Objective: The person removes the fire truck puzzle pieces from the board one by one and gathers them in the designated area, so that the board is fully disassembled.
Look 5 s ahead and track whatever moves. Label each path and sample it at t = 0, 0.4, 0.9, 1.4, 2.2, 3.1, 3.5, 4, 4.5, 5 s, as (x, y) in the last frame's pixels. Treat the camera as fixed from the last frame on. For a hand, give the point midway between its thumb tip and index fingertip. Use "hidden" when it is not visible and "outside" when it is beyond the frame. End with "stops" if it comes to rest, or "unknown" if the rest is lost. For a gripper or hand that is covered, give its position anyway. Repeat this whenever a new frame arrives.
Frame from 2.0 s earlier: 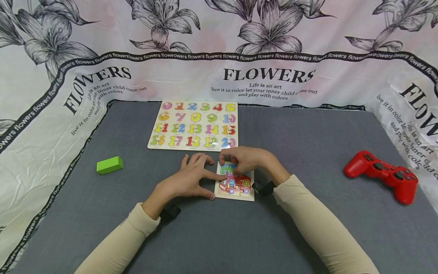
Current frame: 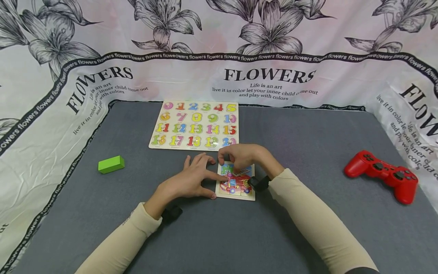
green and blue corner puzzle piece: (226, 168) (226, 168) (226, 167) (226, 167) (226, 167) (225, 168) (224, 167) (238, 149) (259, 128) (258, 122)
right hand: (232, 170) (232, 169) (233, 168) (232, 167) (229, 166) (228, 166) (228, 163) (242, 146) (262, 124) (261, 118)

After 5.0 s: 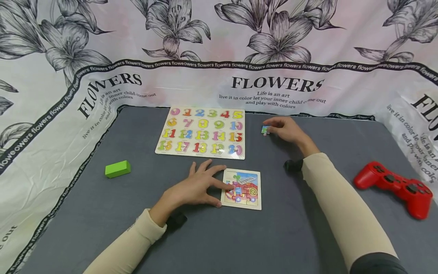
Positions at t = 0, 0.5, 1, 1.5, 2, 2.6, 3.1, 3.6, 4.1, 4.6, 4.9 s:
right hand: (268, 126) (269, 130) (269, 127) (270, 127) (271, 125) (270, 136) (249, 172) (244, 177) stops

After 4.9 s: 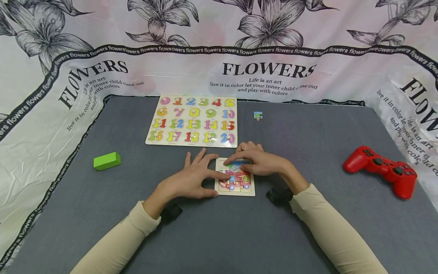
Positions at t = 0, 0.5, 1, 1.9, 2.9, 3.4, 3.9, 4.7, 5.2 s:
blue puzzle piece with green tab: (235, 165) (235, 165) (235, 165) (235, 163) (235, 163) (242, 153) (266, 132) (277, 118) (275, 117)
right hand: (237, 165) (237, 166) (236, 166) (235, 166) (236, 165) (243, 153) (267, 133) (279, 118) (277, 117)

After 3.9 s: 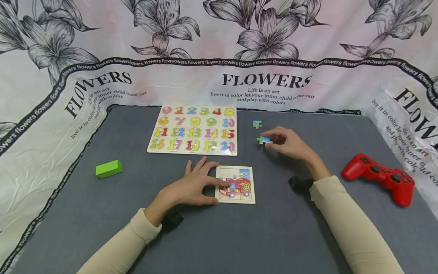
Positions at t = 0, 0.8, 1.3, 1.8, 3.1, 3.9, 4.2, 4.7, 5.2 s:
blue puzzle piece with green tab: (265, 140) (276, 127) (274, 125) stops
right hand: (266, 141) (278, 127) (275, 125) (276, 125) (277, 124) (277, 123) (278, 122) (259, 140) (247, 168)

